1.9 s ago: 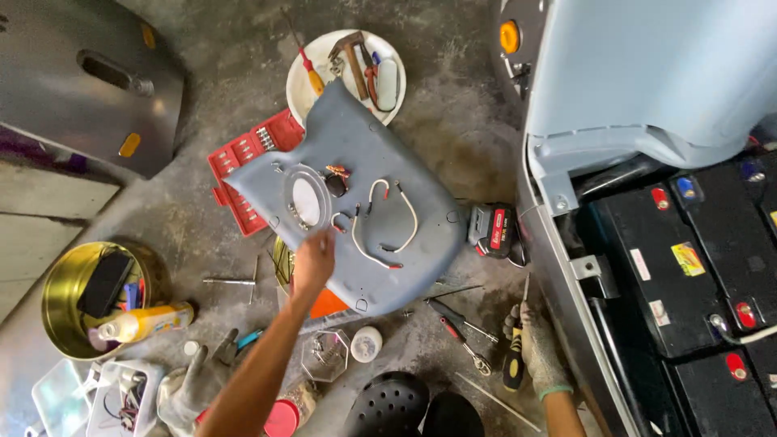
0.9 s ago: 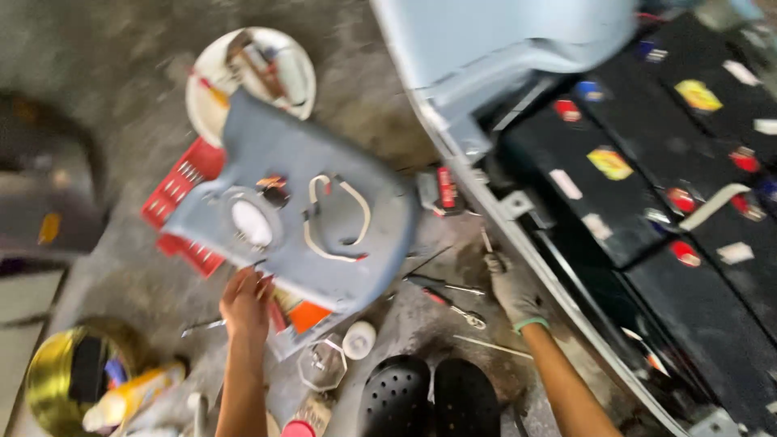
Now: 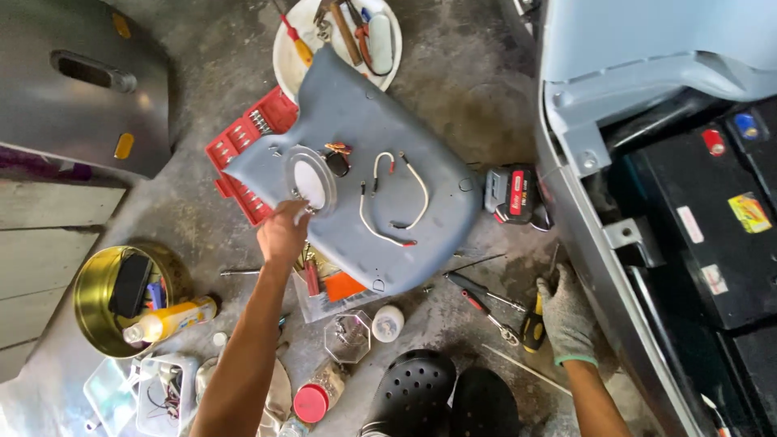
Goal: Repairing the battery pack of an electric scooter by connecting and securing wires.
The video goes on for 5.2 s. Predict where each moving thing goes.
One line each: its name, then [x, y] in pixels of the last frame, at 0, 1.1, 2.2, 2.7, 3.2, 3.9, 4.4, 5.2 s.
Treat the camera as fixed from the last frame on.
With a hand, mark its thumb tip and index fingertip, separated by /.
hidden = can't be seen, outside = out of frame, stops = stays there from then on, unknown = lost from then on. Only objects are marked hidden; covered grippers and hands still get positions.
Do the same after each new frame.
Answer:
yellow and black screwdriver: [534, 318] hidden hidden hidden hidden hidden [558, 322] [558, 322]
small metal terminal bolt: hidden hidden hidden [630, 341] [589, 310] [730, 294] hidden hidden
left hand: [307, 216]/[306, 203] [319, 199]/[325, 198] [584, 334]/[609, 324] [619, 353]/[630, 330] [584, 317]/[595, 308] [765, 314]/outside [748, 313]/outside outside/[769, 125]
right hand: [539, 279]/[561, 262] [491, 286]/[506, 265] [638, 333]/[610, 313] [612, 324]/[589, 301] [564, 336]/[580, 309] [683, 313]/[690, 308] [662, 315]/[682, 309] outside

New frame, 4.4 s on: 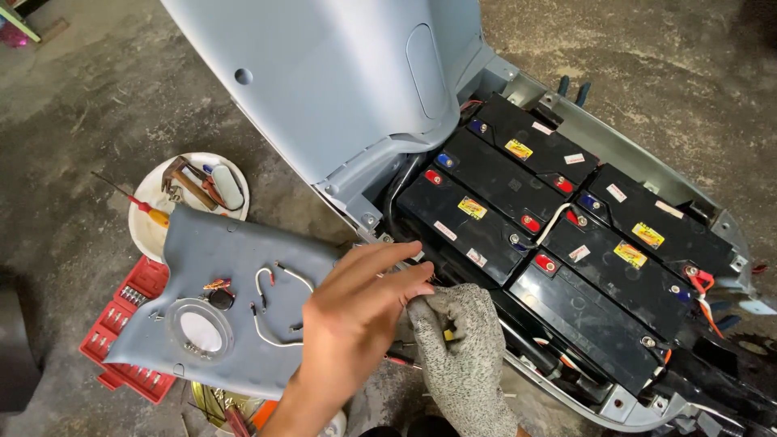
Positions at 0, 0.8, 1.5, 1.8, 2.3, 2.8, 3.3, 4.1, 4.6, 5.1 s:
short white jumper wire with red and black ends: [421, 229] [416, 182] [426, 166] [428, 174] [429, 178] [429, 176] [428, 177] [431, 179] hidden hidden
left hand: [411, 291]/[421, 266] [433, 164]/[436, 166] [427, 148]/[429, 152] [422, 148]/[415, 152] [424, 155]/[410, 160] [421, 155]/[403, 151] [424, 155]/[405, 152] [425, 154]/[407, 149] [418, 158]/[410, 155] [418, 153]/[405, 155]
right hand: [418, 310]/[426, 300] [451, 168]/[461, 161] [441, 165]/[448, 154] [442, 166]/[445, 158] [446, 166]/[447, 154] [452, 159]/[453, 146] [450, 165]/[454, 153] [451, 174]/[455, 163] [463, 168]/[463, 163] [457, 160]/[461, 154]

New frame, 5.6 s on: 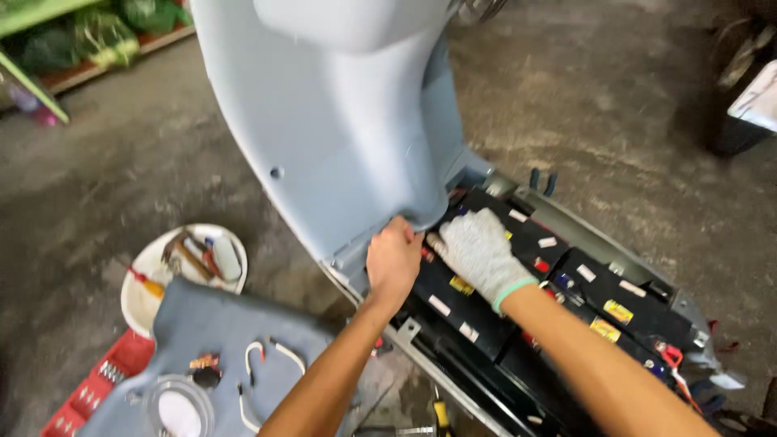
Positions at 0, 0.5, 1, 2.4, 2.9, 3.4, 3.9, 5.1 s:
short white jumper wire with red and black ends: hidden [425, 257] [424, 256] [418, 243] [415, 243] [416, 242] [416, 245] hidden
left hand: [420, 233]/[408, 239] [420, 242]/[405, 247] [419, 242]/[405, 247] [418, 244]/[404, 248] [417, 245]/[402, 248] [417, 243]/[401, 248] [416, 243]/[401, 247] [455, 243]/[453, 229]
right hand: [430, 239]/[456, 244] [452, 227]/[461, 239] [444, 254]/[448, 246] [442, 246]/[444, 237] [446, 245]/[438, 243] [456, 242]/[451, 245] [446, 242]/[446, 239] [472, 211]/[422, 232]

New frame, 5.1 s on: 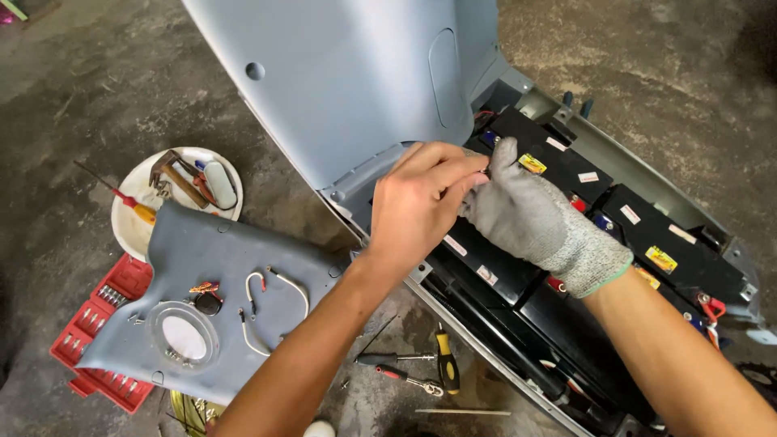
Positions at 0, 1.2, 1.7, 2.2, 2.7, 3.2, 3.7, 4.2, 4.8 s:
left hand: [483, 177]/[483, 160] [442, 193]/[445, 187] [444, 192]/[452, 192] [443, 190]/[449, 187] [428, 195]/[445, 194] [435, 194]/[443, 188] [444, 195]/[435, 190] [441, 195]/[439, 195] [429, 191]/[437, 196]
right hand: [507, 137]/[441, 163] [471, 192]/[465, 170] [460, 181]/[462, 170] [456, 183]/[462, 170] stops

